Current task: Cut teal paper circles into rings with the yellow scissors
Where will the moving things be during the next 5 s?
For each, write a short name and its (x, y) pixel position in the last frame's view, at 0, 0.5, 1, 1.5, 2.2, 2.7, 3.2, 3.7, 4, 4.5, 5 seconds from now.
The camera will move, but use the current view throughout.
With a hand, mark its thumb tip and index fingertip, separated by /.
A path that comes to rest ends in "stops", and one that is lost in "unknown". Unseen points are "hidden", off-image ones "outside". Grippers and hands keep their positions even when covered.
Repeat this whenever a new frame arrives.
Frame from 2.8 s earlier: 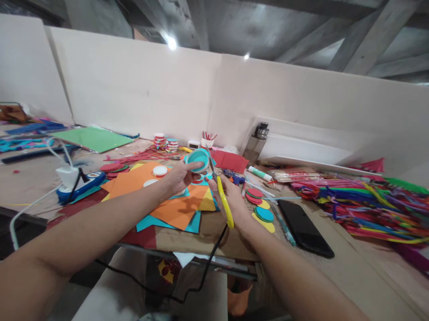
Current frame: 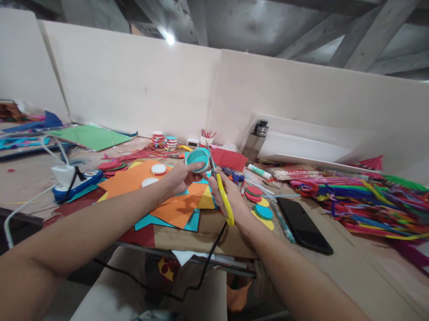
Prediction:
left hand: (207, 164)/(204, 165) (207, 163)/(205, 165) (205, 164)/(204, 165) (204, 160)/(200, 162) (204, 164)/(201, 166) (204, 161)/(198, 163) (204, 161)/(197, 162) (204, 161)/(195, 163) (204, 163)/(196, 164) (205, 163)/(198, 165) (204, 163)/(198, 161)

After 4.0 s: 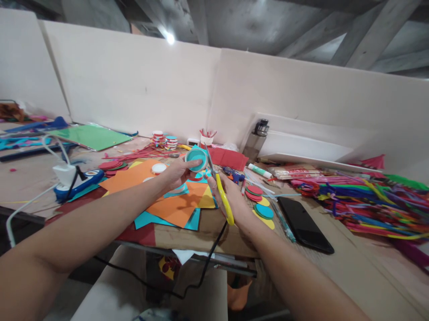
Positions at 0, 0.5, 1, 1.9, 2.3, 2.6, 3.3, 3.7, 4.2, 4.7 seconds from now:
left hand: (204, 163)/(197, 164) (205, 162)/(198, 164) (205, 163)/(198, 160) (204, 158)/(199, 155) (205, 158)/(199, 155) (205, 159)/(199, 155) (206, 161)/(201, 154) (204, 158)/(199, 154) (204, 160)/(199, 157) (206, 162)/(204, 161)

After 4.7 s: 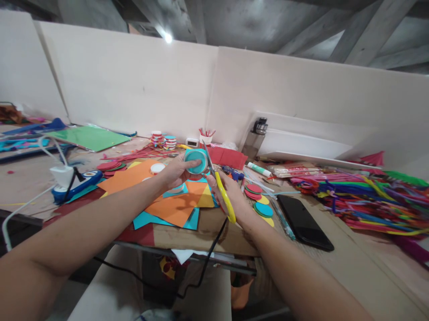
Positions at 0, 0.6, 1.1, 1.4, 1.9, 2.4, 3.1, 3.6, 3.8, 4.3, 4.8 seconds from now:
right hand: (205, 177)/(212, 185) (205, 177)/(211, 184) (204, 176)/(206, 181) (204, 178)/(211, 185) (203, 179)/(207, 183) (203, 179)/(205, 180) (203, 179)/(203, 181) (203, 179)/(210, 187) stops

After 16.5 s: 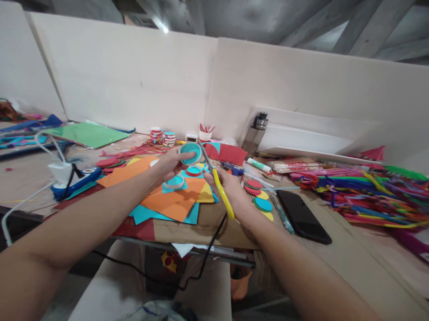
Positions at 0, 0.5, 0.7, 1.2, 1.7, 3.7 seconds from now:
right hand: (203, 173)/(213, 183) (205, 171)/(212, 180) (203, 173)/(210, 181) (203, 175)/(213, 183) (202, 174)/(213, 183) (208, 167)/(207, 166)

